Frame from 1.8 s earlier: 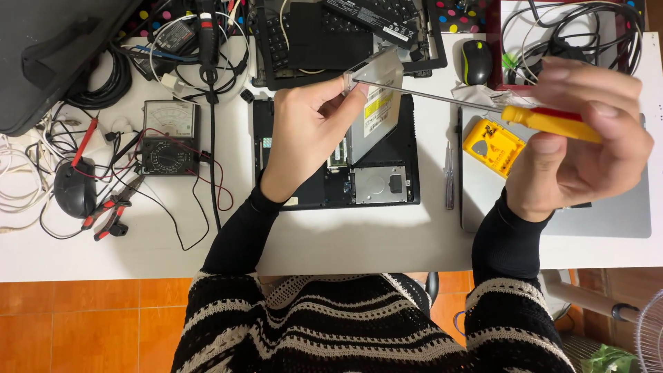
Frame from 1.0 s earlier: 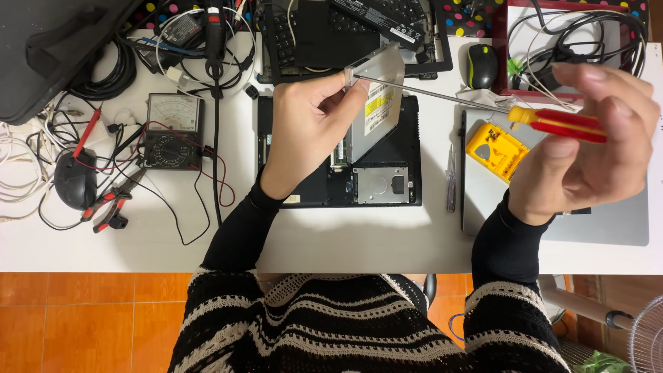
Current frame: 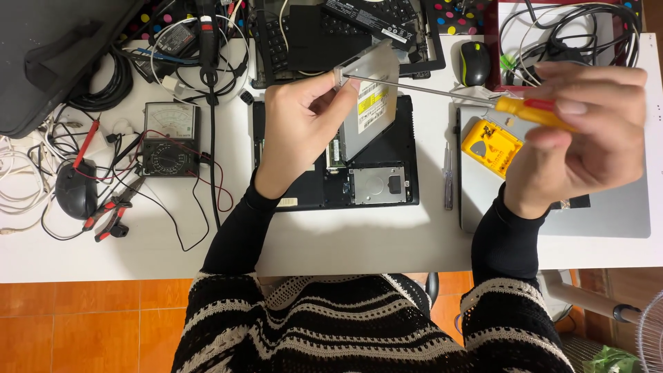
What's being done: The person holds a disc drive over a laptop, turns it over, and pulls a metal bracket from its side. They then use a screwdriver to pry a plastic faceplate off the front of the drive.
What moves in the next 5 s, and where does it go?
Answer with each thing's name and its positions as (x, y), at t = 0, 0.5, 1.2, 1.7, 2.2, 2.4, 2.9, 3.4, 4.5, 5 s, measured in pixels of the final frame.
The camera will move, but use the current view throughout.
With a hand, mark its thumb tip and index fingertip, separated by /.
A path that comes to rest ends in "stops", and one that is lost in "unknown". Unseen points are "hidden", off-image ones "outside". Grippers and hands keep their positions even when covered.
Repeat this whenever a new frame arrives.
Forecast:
silver optical disc drive: (370, 100) (372, 103) (379, 113) (383, 118) (383, 122) (384, 122) (383, 123) (390, 127) (398, 121) (416, 162)
long screwdriver with yellow and red handle: (483, 102) (480, 109) (486, 118) (491, 123) (491, 132) (493, 132) (492, 134) (555, 129) (602, 122) (583, 120)
left hand: (354, 85)/(351, 91) (355, 85)/(355, 89) (360, 93)/(365, 86) (367, 98)/(373, 90) (370, 103)/(373, 99) (370, 103)/(369, 112) (372, 105)/(358, 120) (373, 108)/(364, 120) (383, 102)/(383, 82) (390, 130)/(410, 121)
right hand: (534, 146)/(567, 100) (525, 150)/(587, 97) (531, 165)/(589, 127) (527, 172)/(593, 135) (530, 177)/(597, 141) (530, 182)/(596, 145) (525, 181)/(590, 152) (613, 166)/(637, 127) outside/(651, 125) outside/(640, 115)

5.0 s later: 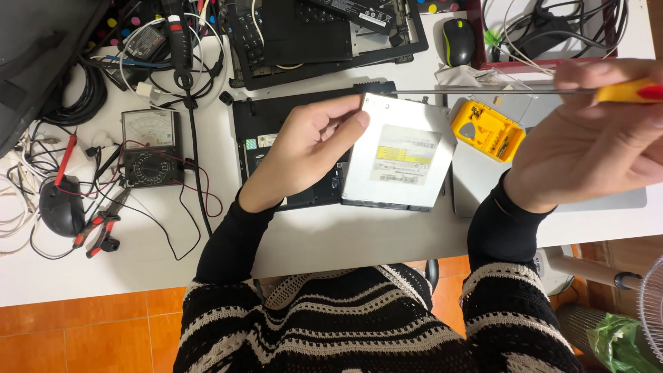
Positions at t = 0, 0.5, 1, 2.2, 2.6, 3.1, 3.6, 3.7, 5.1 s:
long screwdriver with yellow and red handle: (575, 92) (552, 108) (545, 108) (507, 123) (502, 121) (500, 118) stops
left hand: (368, 121)/(391, 109) (375, 127)/(383, 116) (377, 129)/(384, 121) (372, 122)/(375, 121) (370, 122)/(375, 121) (370, 121)/(376, 116) (371, 122)/(375, 121) (370, 121)/(376, 119) (368, 121)/(368, 127)
right hand: outside/(635, 82) (641, 129)/(614, 89) (638, 132)/(614, 89) (564, 159)/(577, 98) (563, 176)/(624, 119) (572, 152)/(637, 112) (553, 166)/(623, 114) (570, 147)/(645, 103) (556, 149)/(642, 101)

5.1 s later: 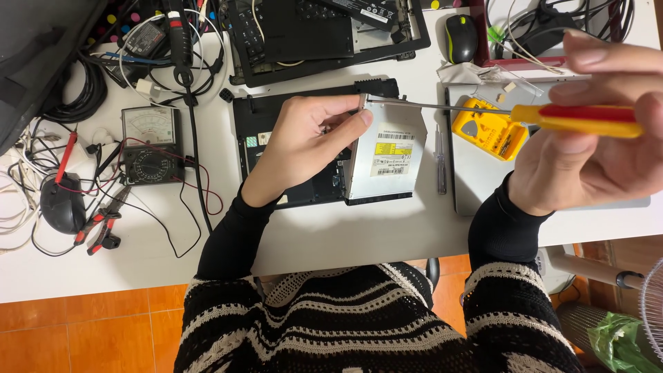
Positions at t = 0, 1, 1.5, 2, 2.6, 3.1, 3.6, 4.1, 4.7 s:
silver optical disc drive: (387, 148) (387, 150) (388, 150) (388, 151) (387, 151) (383, 148) (383, 148) (374, 125) (374, 116)
long screwdriver with yellow and red handle: (501, 112) (501, 108) (501, 114) (501, 107) (502, 109) (503, 98) (516, 98) (582, 74) (605, 68)
left hand: (369, 118)/(369, 124) (369, 118)/(371, 123) (369, 120)/(373, 122) (368, 120)/(374, 122) (369, 120)/(369, 126) (366, 118)/(369, 120) (363, 118)/(368, 113) (338, 121)/(336, 106) (353, 93)/(360, 78)
right hand: (560, 146)/(649, 96) (569, 136)/(645, 92) (551, 144)/(629, 97) (564, 141)/(649, 81) (548, 128)/(641, 69) (554, 110)/(580, 65) (572, 107)/(579, 74) (643, 103)/(624, 66) (654, 101)/(626, 75)

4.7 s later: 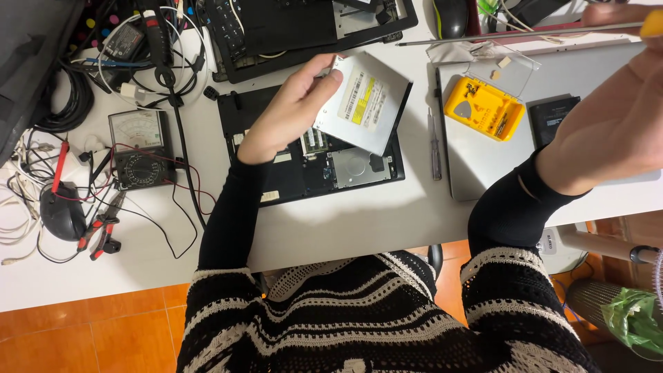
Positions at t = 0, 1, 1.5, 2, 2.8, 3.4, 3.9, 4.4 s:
silver optical disc drive: (363, 100) (374, 123) (370, 131) (370, 133) (370, 136) (373, 139) (379, 131) (373, 142)
long screwdriver with yellow and red handle: (613, 27) (523, 79) (525, 85) (517, 86) (515, 89) (517, 87) (530, 82) (544, 66)
left hand: (338, 78)/(346, 60) (343, 104)/(346, 101) (346, 111)/(347, 115) (348, 114)/(352, 109) (350, 118)/(354, 114) (351, 117)/(356, 111) (338, 103)/(349, 100) (353, 105)/(349, 89)
right hand: outside/(638, 33) (608, 96)/(586, 53) (610, 102)/(587, 59) (597, 102)/(579, 61) (593, 99)/(573, 60) (595, 100)/(576, 59) (614, 97)/(596, 54) (630, 80)/(599, 39)

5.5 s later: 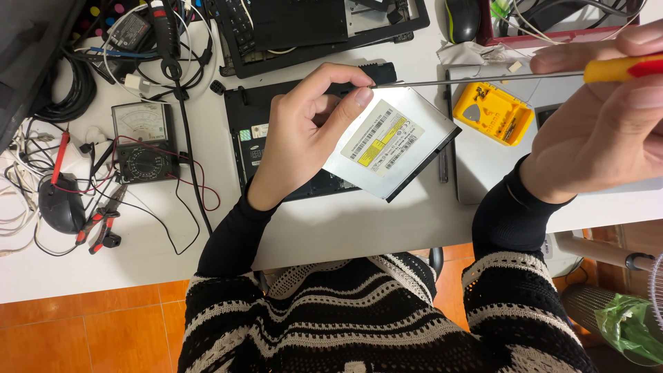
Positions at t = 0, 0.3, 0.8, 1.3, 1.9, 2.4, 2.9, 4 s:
silver optical disc drive: (388, 141) (388, 142) (390, 145) (389, 144) (389, 145) (387, 143) (382, 128) (384, 120)
long screwdriver with yellow and red handle: (566, 74) (562, 77) (565, 77) (562, 78) (557, 82) (552, 65) (588, 57) (547, 81)
left hand: (366, 98)/(368, 87) (366, 99)/(368, 88) (365, 100)/(368, 89) (366, 99)/(368, 90) (365, 98)/(367, 89) (362, 95)/(366, 88) (360, 102)/(359, 60) (361, 102)/(369, 81)
right hand: (657, 92)/(626, 48) (655, 92)/(624, 49) (651, 94)/(627, 53) (648, 98)/(624, 52) (646, 101)/(621, 59) (616, 80)/(610, 36) (658, 76)/(634, 28) (615, 98)/(608, 58)

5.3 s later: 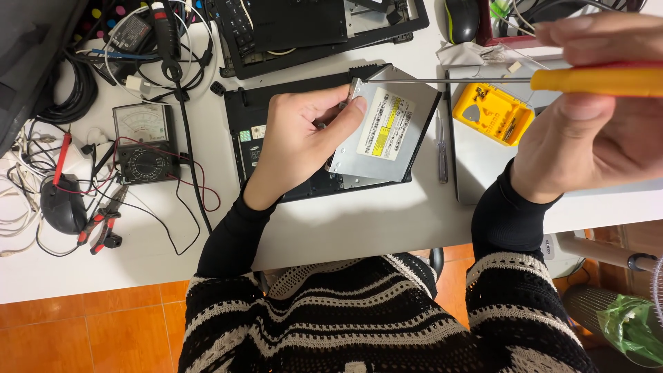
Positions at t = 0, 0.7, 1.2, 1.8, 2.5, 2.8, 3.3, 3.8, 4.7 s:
silver optical disc drive: (383, 124) (382, 127) (383, 131) (383, 132) (381, 131) (380, 133) (379, 140) (379, 140) (390, 118)
long screwdriver with yellow and red handle: (519, 80) (508, 78) (507, 86) (502, 84) (501, 81) (498, 80) (499, 82) (497, 87) hidden
left hand: (363, 105)/(369, 96) (363, 105)/(371, 93) (365, 108)/(374, 97) (365, 109)/(372, 101) (365, 107)/(372, 102) (363, 107)/(371, 98) (365, 113)/(368, 112) (363, 114)/(367, 112) (356, 113)/(353, 90)
right hand: (574, 102)/(587, 49) (581, 100)/(601, 42) (575, 111)/(604, 61) (578, 103)/(588, 42) (564, 105)/(637, 33) (560, 99)/(630, 39) (561, 79)/(622, 29) (559, 93)/(639, 29) outside

